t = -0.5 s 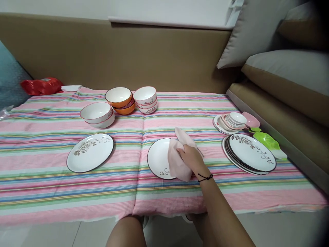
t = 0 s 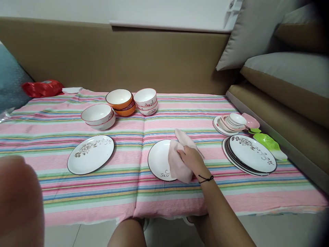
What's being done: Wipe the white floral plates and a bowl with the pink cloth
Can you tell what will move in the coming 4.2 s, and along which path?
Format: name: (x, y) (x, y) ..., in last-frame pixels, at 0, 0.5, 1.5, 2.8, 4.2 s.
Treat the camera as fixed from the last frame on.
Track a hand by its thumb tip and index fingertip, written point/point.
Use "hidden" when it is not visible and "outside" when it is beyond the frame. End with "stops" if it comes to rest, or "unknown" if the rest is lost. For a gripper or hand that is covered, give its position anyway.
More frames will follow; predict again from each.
white floral plate with dark rim: (169, 160) (169, 160) (168, 168) (164, 152) hidden
pink cloth: (182, 156) (182, 157) (176, 159) (179, 154) (184, 152)
right hand: (180, 148)/(182, 155) (180, 149)/(182, 155) (169, 149)/(170, 148) (174, 140)/(177, 148) (160, 152)/(155, 143)

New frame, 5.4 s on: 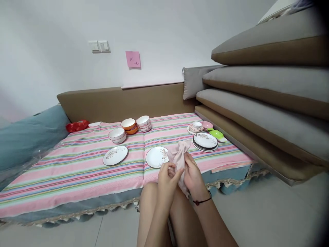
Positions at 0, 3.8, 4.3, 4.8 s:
white floral plate with dark rim: (157, 157) (158, 159) (161, 153) (163, 149)
left hand: (180, 169)/(174, 168) (151, 157)/(149, 158) (151, 150)/(152, 148) (149, 141)/(149, 140)

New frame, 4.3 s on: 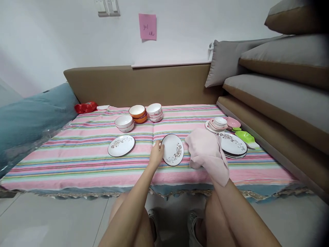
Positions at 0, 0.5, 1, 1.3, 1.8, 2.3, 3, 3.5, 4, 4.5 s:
white floral plate with dark rim: (172, 150) (177, 149) (175, 149) (175, 151) (172, 146) (170, 159) (172, 160) (181, 143) (176, 150) (182, 157)
pink cloth: hidden hidden (186, 161) (183, 161) (181, 158) (179, 164) (176, 165) (187, 153) (180, 156) (189, 165)
left hand: (162, 146)/(163, 143) (161, 137)/(161, 135) (159, 136)/(166, 137) (159, 138)/(165, 139) (158, 137)/(157, 134) (177, 146)/(177, 147) (174, 147)/(169, 140) (160, 136)/(162, 134) (163, 141)/(168, 148) (166, 142)/(171, 151)

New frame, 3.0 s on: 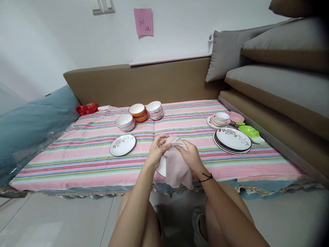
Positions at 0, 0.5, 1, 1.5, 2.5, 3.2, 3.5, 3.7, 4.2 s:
white floral plate with dark rim: (172, 158) (181, 140) (176, 147) (182, 154) (169, 147) (175, 161) (169, 143) (172, 143) (171, 145)
pink cloth: (177, 163) (188, 150) (180, 153) (190, 162) (172, 158) (177, 163) (174, 155) (175, 150) (179, 149)
left hand: (173, 144)/(168, 137) (159, 134)/(162, 131) (161, 139)/(168, 145) (165, 140)/(171, 149) (151, 136)/(159, 137) (169, 142)/(173, 152) (152, 135)/(159, 136) (154, 135)/(162, 133) (151, 137)/(165, 134)
right hand: (176, 145)/(175, 145) (196, 135)/(196, 134) (189, 139)/(189, 137) (195, 141)/(195, 140) (183, 141)/(184, 146) (179, 143)/(182, 146) (184, 140)/(184, 134) (186, 138)/(185, 137) (190, 137)/(188, 139)

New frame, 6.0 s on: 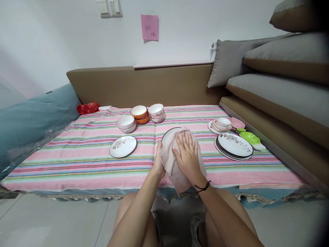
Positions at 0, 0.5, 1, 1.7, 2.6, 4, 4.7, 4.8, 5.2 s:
white floral plate with dark rim: (178, 149) (181, 151) (181, 151) (176, 155) (176, 172) (177, 168) (172, 141) (173, 141) (176, 153)
pink cloth: (181, 159) (183, 161) (182, 153) (183, 159) (184, 173) (188, 171) (179, 151) (180, 151) (189, 157)
left hand: (161, 141)/(176, 139) (166, 140)/(179, 139) (165, 143)/(171, 136) (161, 141)/(169, 139) (172, 148)/(179, 153) (169, 145)/(176, 148) (159, 138)/(163, 138) (161, 139)/(162, 143) (167, 146)/(162, 163)
right hand: (174, 149)/(175, 135) (177, 147)/(180, 132) (167, 152)/(165, 138) (186, 139)/(188, 144) (178, 149)/(186, 156) (186, 146)/(193, 154) (189, 139)/(185, 138) (190, 138)/(187, 138) (191, 140)/(190, 144)

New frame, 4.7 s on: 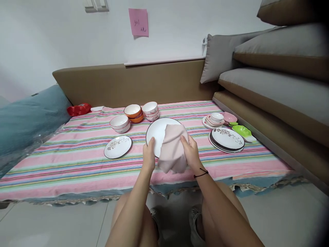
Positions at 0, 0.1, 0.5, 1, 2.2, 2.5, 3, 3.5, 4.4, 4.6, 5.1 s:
white floral plate with dark rim: (166, 139) (166, 139) (170, 151) (168, 144) (173, 146) (170, 147) (172, 147) stops
pink cloth: (173, 148) (174, 148) (183, 154) (177, 151) (181, 156) (179, 155) (180, 157) stops
left hand: (152, 136)/(157, 137) (155, 137)/(157, 142) (161, 144)/(156, 162) (153, 138)/(153, 150) (160, 140)/(157, 153) (159, 140)/(155, 153) (161, 139)/(155, 152) (161, 141)/(158, 154) unknown
right hand: (182, 136)/(179, 135) (184, 135)/(180, 135) (184, 137)/(183, 141) (184, 135)/(182, 137) (188, 137)/(176, 141) (187, 138)/(175, 141) (189, 138)/(177, 141) (190, 138)/(179, 140) (191, 139)/(180, 140) (191, 138)/(181, 139) (190, 136)/(184, 134)

